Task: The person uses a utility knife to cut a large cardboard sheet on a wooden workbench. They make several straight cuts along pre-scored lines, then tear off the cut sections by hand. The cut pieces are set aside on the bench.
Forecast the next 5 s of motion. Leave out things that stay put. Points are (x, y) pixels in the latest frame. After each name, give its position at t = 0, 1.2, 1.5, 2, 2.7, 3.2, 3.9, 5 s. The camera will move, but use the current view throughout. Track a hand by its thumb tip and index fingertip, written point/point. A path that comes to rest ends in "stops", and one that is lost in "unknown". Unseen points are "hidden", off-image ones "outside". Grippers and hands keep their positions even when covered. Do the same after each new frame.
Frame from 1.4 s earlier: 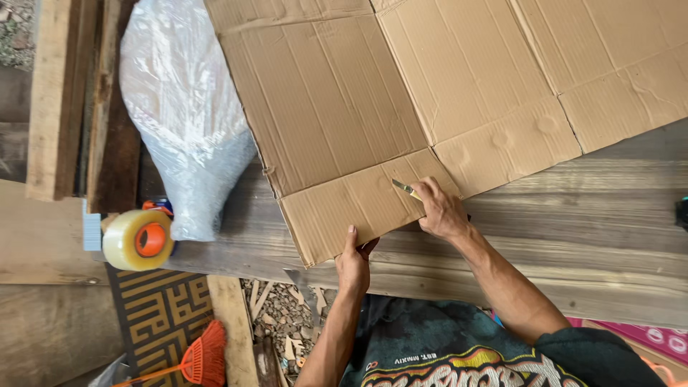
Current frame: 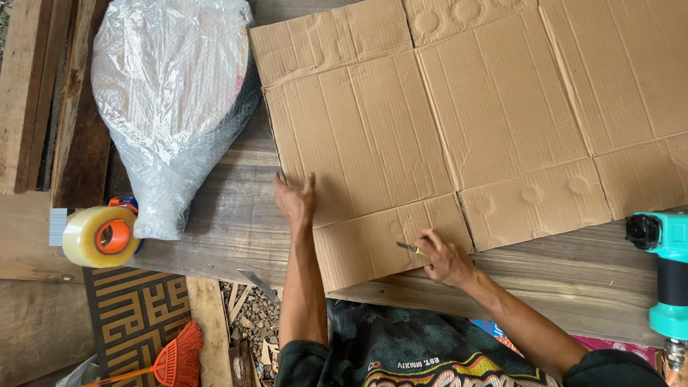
large flattened cardboard sheet: (484, 113) (481, 119) (480, 118) (478, 99) (432, 83) (426, 83) (435, 83) (439, 98)
yellow and black utility knife: (416, 249) (413, 156) (409, 136) (405, 120) (367, 57) (358, 63) stops
left hand: (313, 176)/(279, 173) (348, 188)/(314, 168) (359, 119)/(337, 103) (359, 43)/(334, 24) (340, 34)/(330, 29) (339, 32)/(329, 33) (336, 28)/(329, 32) (334, 26)/(330, 30)
right hand: (428, 266)/(414, 246) (414, 164)/(412, 153) (407, 141)/(404, 137) (403, 123)/(400, 114) (362, 59)/(369, 47) (358, 55)/(355, 45) (348, 50)/(350, 41) (348, 51)/(349, 48)

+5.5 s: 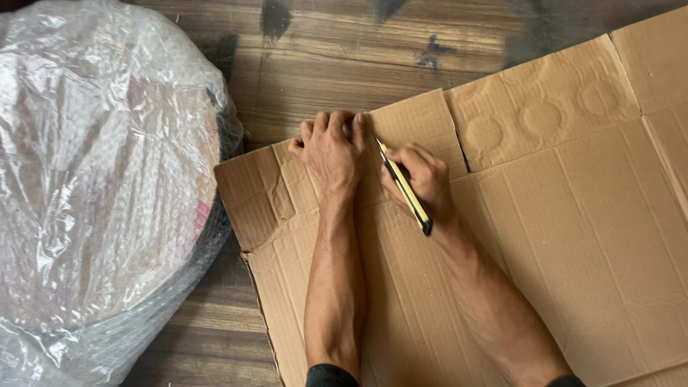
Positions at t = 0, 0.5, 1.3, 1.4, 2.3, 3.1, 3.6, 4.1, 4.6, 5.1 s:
large flattened cardboard sheet: (532, 253) (533, 250) (534, 253) (534, 254) (577, 253) (573, 255) (576, 252) (571, 254) stops
yellow and black utility knife: (402, 184) (413, 207) (427, 250) (428, 252) (440, 228) (409, 207) (402, 189) (405, 205) (411, 215) (420, 243)
left hand: (360, 116)/(351, 121) (381, 124)/(351, 118) (377, 126)/(352, 120) (379, 124)/(353, 119) (386, 137)/(379, 140) (383, 165)/(385, 156) (386, 158)/(388, 154) stops
right hand: (384, 164)/(388, 158) (393, 183)/(396, 178) (410, 232)/(411, 230) (412, 234)/(412, 232) (437, 233)/(435, 217) (412, 235)/(411, 219) (407, 223)/(418, 205) (412, 231)/(419, 222) (422, 244)/(428, 234) (430, 273)/(435, 265)

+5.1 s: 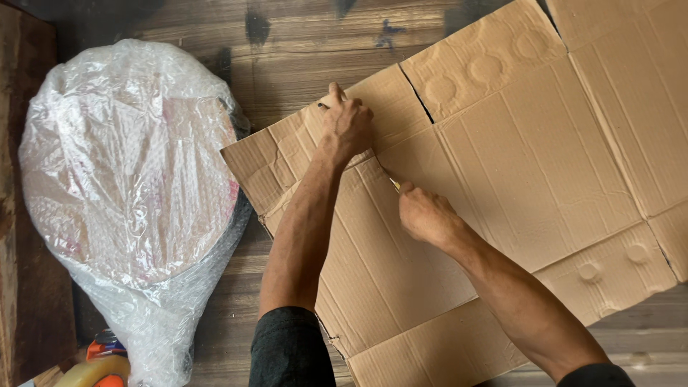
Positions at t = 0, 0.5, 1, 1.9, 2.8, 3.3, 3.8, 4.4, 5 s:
yellow and black utility knife: (398, 187) (395, 184) (395, 185) (400, 197) (404, 205) (408, 216) (409, 216) (404, 204) (414, 225)
left hand: (363, 128)/(363, 124) (369, 150)/(363, 141) (377, 173)/(375, 151) (372, 160)/(373, 151) (370, 164)/(371, 156) (370, 164)/(372, 157) (375, 170)/(374, 159) (403, 174)/(390, 175) (406, 176)/(391, 177)
right hand: (407, 208)/(412, 202) (400, 202)/(407, 197) (400, 208)/(409, 200) (408, 219)/(413, 214) (414, 220)/(414, 222) (418, 234)/(419, 231) (422, 234)/(421, 230) (411, 225)/(416, 221) (428, 242)/(429, 242)

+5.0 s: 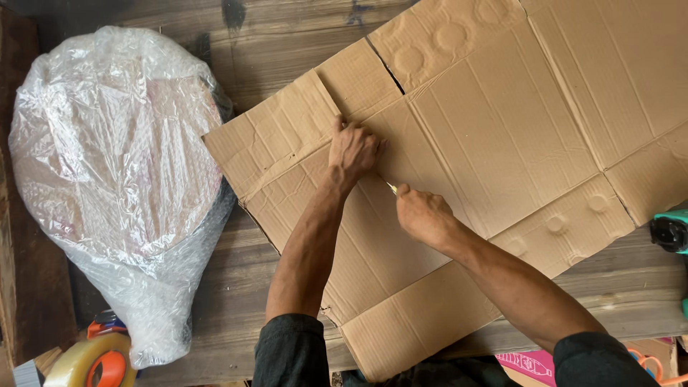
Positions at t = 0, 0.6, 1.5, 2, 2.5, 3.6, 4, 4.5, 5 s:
yellow and black utility knife: (394, 189) (406, 209) (413, 227) (412, 230) (418, 214) (444, 229) (429, 226) (428, 224) (417, 228)
left hand: (384, 142)/(370, 146) (392, 154)/(376, 159) (404, 183)/(388, 187) (405, 195)/(388, 199) (414, 166)/(388, 170) (398, 225)/(394, 182) (392, 225)/(395, 191) (395, 223)/(397, 196) (400, 203)/(404, 197)
right hand: (408, 203)/(410, 205) (417, 218)/(419, 223) (424, 238)/(424, 240) (422, 246)/(423, 246) (427, 233)/(429, 230) (446, 238)/(448, 245) (431, 236)/(434, 236) (432, 234)/(433, 232) (423, 239)/(424, 237)

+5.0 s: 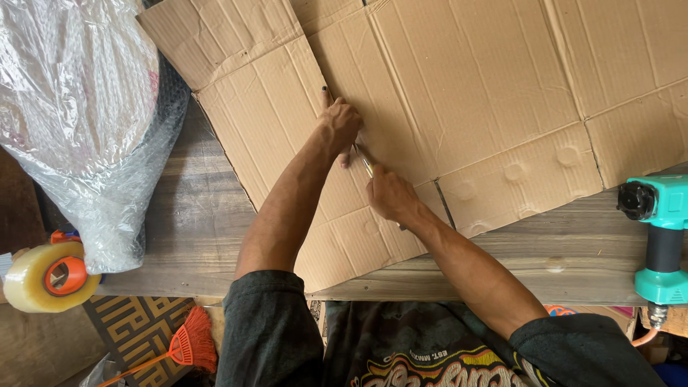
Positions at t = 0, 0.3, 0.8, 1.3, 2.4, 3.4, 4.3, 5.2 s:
large flattened cardboard sheet: (454, 77) (455, 80) (450, 80) (448, 82) (444, 75) (439, 98) (437, 95) (441, 81)
yellow and black utility knife: (370, 171) (368, 166) (370, 172) (367, 173) (362, 158) (376, 197) (390, 201) (387, 186)
left hand: (352, 142)/(356, 136) (354, 136)/(357, 138) (348, 145)/(352, 136) (340, 168)/(354, 136) (350, 155)/(351, 121) (343, 170)/(346, 133) (351, 189)/(351, 151) (359, 186)/(361, 153)
right hand: (373, 183)/(377, 182) (372, 187)/(377, 182) (373, 183)/(378, 183) (369, 184)/(374, 184) (369, 175)/(373, 174) (384, 214)/(385, 215) (385, 211)/(397, 210) (380, 192)/(390, 195)

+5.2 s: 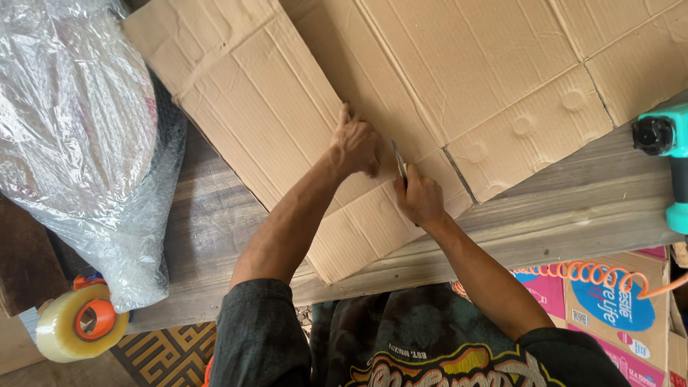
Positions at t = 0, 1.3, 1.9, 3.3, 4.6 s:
large flattened cardboard sheet: (441, 56) (428, 36) (431, 30) (425, 24) (424, 36)
yellow and black utility knife: (403, 172) (370, 145) (375, 145) (396, 171) (376, 157)
left hand: (376, 177)/(371, 144) (352, 136)/(356, 114) (358, 124)/(358, 102) (354, 161)/(357, 121) (353, 160)/(354, 124)
right hand: (397, 179)/(408, 181) (370, 153)/(379, 158) (377, 154)/(387, 159) (391, 179)/(400, 183) (379, 168)/(388, 173)

